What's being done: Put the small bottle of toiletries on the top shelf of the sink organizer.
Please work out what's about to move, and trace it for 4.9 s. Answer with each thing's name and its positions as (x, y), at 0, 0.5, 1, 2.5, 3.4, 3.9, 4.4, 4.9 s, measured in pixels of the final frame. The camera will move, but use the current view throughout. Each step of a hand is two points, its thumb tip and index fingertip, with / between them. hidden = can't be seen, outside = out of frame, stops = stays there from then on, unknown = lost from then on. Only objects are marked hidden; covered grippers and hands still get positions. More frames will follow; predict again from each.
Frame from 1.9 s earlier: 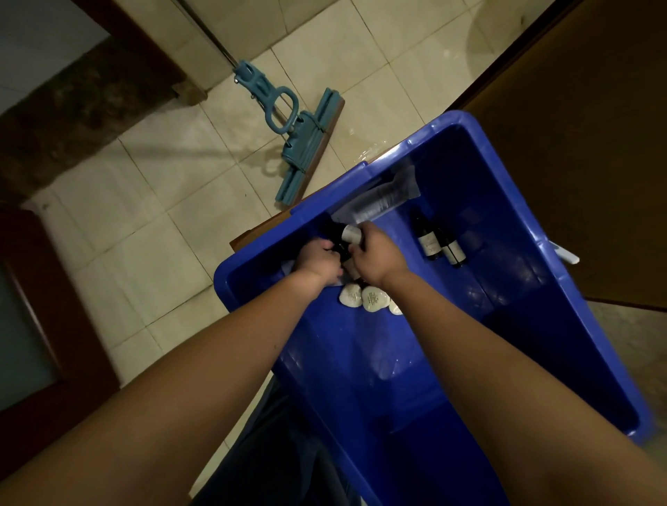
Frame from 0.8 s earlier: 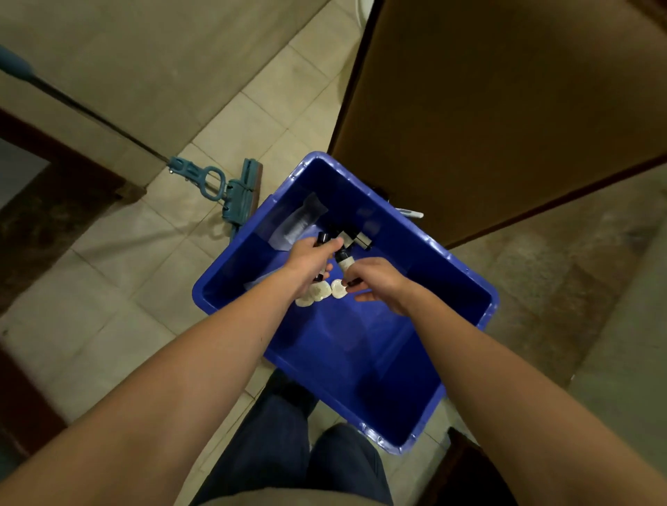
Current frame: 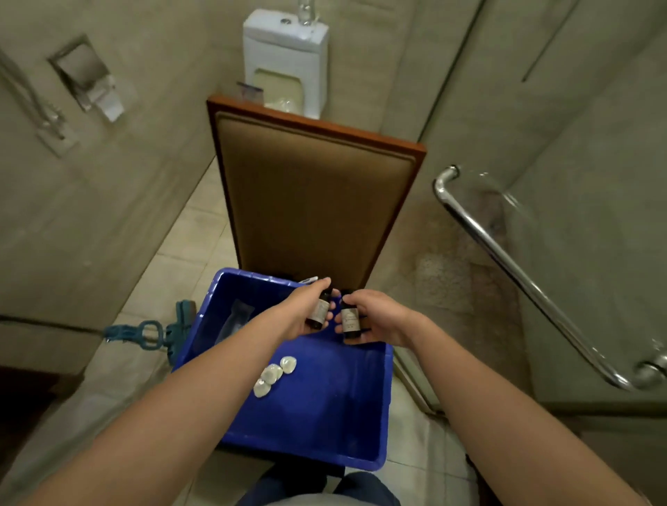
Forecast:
small dark toiletry bottle: (319, 311) (420, 356) outside hidden hidden hidden hidden hidden
small dark toiletry bottle: (350, 318) (462, 380) outside hidden hidden hidden hidden hidden
left hand: (328, 281)/(338, 296) (439, 332)/(436, 337) outside unknown
right hand: (343, 298)/(338, 303) (452, 350)/(446, 351) outside unknown

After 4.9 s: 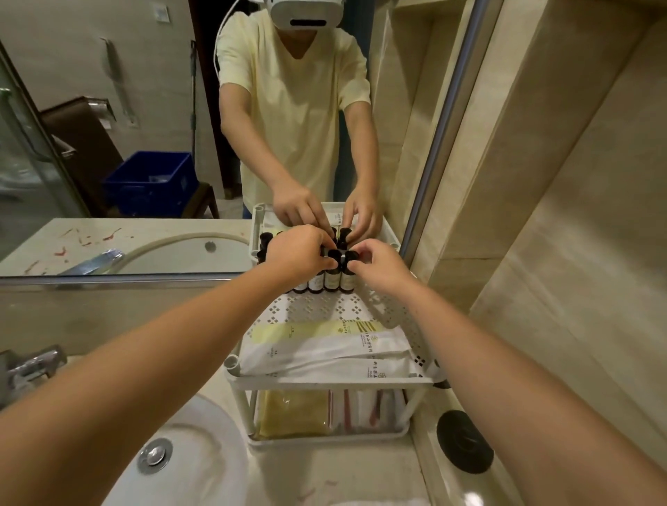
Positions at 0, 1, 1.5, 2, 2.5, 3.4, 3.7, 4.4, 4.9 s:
small dark toiletry bottle: (332, 272) (305, 301) (305, 301) (305, 301) hidden hidden hidden hidden hidden
small dark toiletry bottle: (348, 272) (324, 301) (324, 301) (324, 301) hidden hidden hidden hidden hidden
left hand: (337, 257)/(337, 242) (294, 280)/(289, 252) (102, 394)/(86, 348) outside unknown
right hand: (347, 260)/(350, 255) (315, 283)/(310, 256) (147, 374)/(146, 326) outside unknown

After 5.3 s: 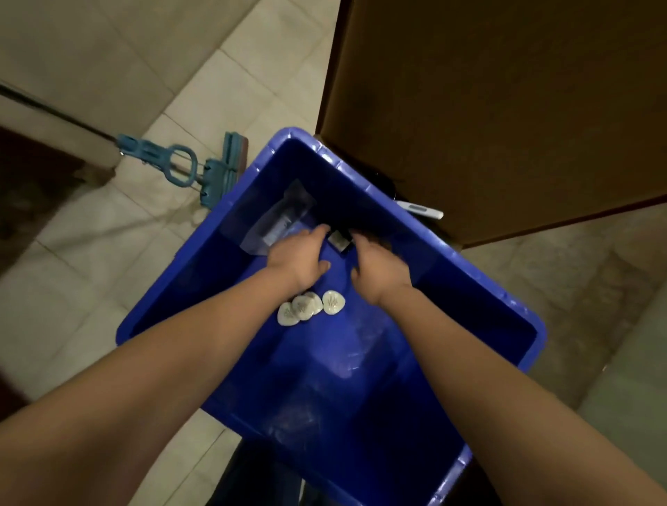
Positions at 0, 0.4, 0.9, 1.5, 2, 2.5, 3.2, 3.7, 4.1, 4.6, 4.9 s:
small dark toiletry bottle: (338, 240) (333, 255) (327, 267) (341, 289) (396, 336) (498, 406) outside outside hidden hidden hidden
small dark toiletry bottle: (353, 248) (346, 253) (344, 274) (354, 305) (412, 373) (548, 480) outside hidden hidden hidden hidden
left hand: (327, 259)/(325, 223) (322, 252)/(329, 235) (324, 268)/(328, 243) (342, 276)/(344, 264) (417, 324)/(410, 327) (563, 397)/(548, 395) outside unknown
right hand: (357, 264)/(352, 227) (351, 267)/(346, 233) (339, 279)/(341, 253) (362, 287)/(363, 279) (419, 338)/(435, 352) (578, 446)/(589, 471) outside unknown

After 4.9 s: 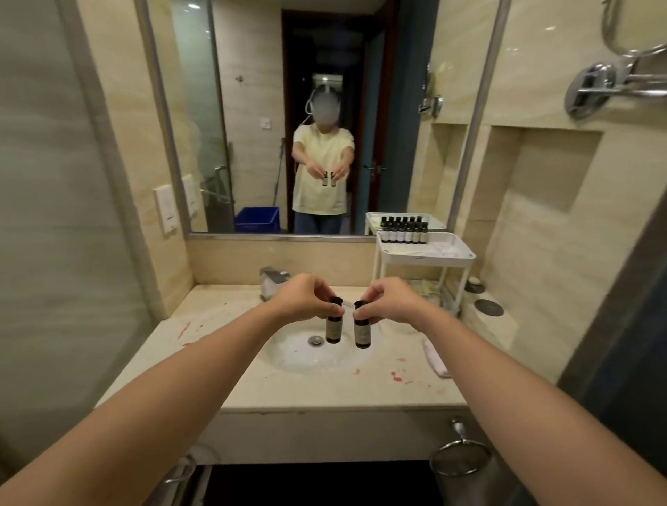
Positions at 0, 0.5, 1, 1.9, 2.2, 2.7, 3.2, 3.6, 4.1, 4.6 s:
small dark toiletry bottle: (333, 321) (370, 263) (403, 238) (433, 224) (431, 227) stops
small dark toiletry bottle: (362, 326) (390, 267) (421, 239) (444, 223) (440, 226) (437, 228) stops
left hand: (345, 311)/(336, 302) (379, 260)/(375, 254) (412, 234)/(407, 228) (437, 222)/(432, 218) (433, 224)/(430, 220) (432, 223)/(428, 220) (431, 219)/(430, 210) (420, 220)/(414, 212) (361, 239)/(355, 227) (298, 268)/(292, 255)
right hand: (353, 318)/(361, 306) (387, 263)/(395, 257) (422, 235)/(429, 230) (440, 224)/(443, 220) (437, 225)/(437, 224) (435, 224)/(435, 223) (441, 221)/(441, 215) (431, 219)/(432, 214) (377, 236)/(376, 228) (317, 265)/(309, 253)

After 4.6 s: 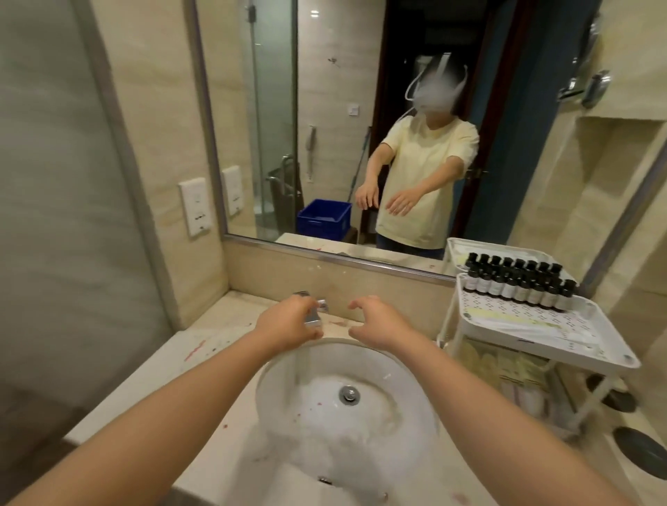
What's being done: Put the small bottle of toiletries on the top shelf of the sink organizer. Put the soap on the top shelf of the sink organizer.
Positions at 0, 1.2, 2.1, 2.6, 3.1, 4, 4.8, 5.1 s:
left hand: (323, 328)/(321, 304) outside unknown
right hand: (353, 329)/(347, 305) outside/(10, 487) unknown

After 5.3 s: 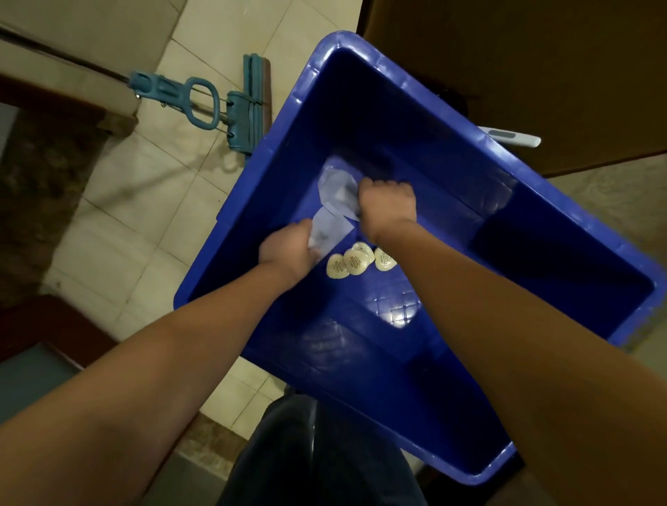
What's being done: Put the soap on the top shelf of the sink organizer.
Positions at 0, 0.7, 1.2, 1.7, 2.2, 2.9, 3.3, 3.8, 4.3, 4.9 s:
translucent white toiletry packet: (325, 234) (329, 258) (365, 411) hidden hidden outside outside outside outside outside
translucent white toiletry packet: (346, 194) (395, 245) outside hidden hidden outside outside outside outside outside
left hand: (315, 244)/(305, 237) (334, 258)/(321, 228) (360, 467)/(452, 366) unknown
right hand: (372, 210)/(370, 188) (396, 265)/(395, 266) outside/(492, 500) unknown

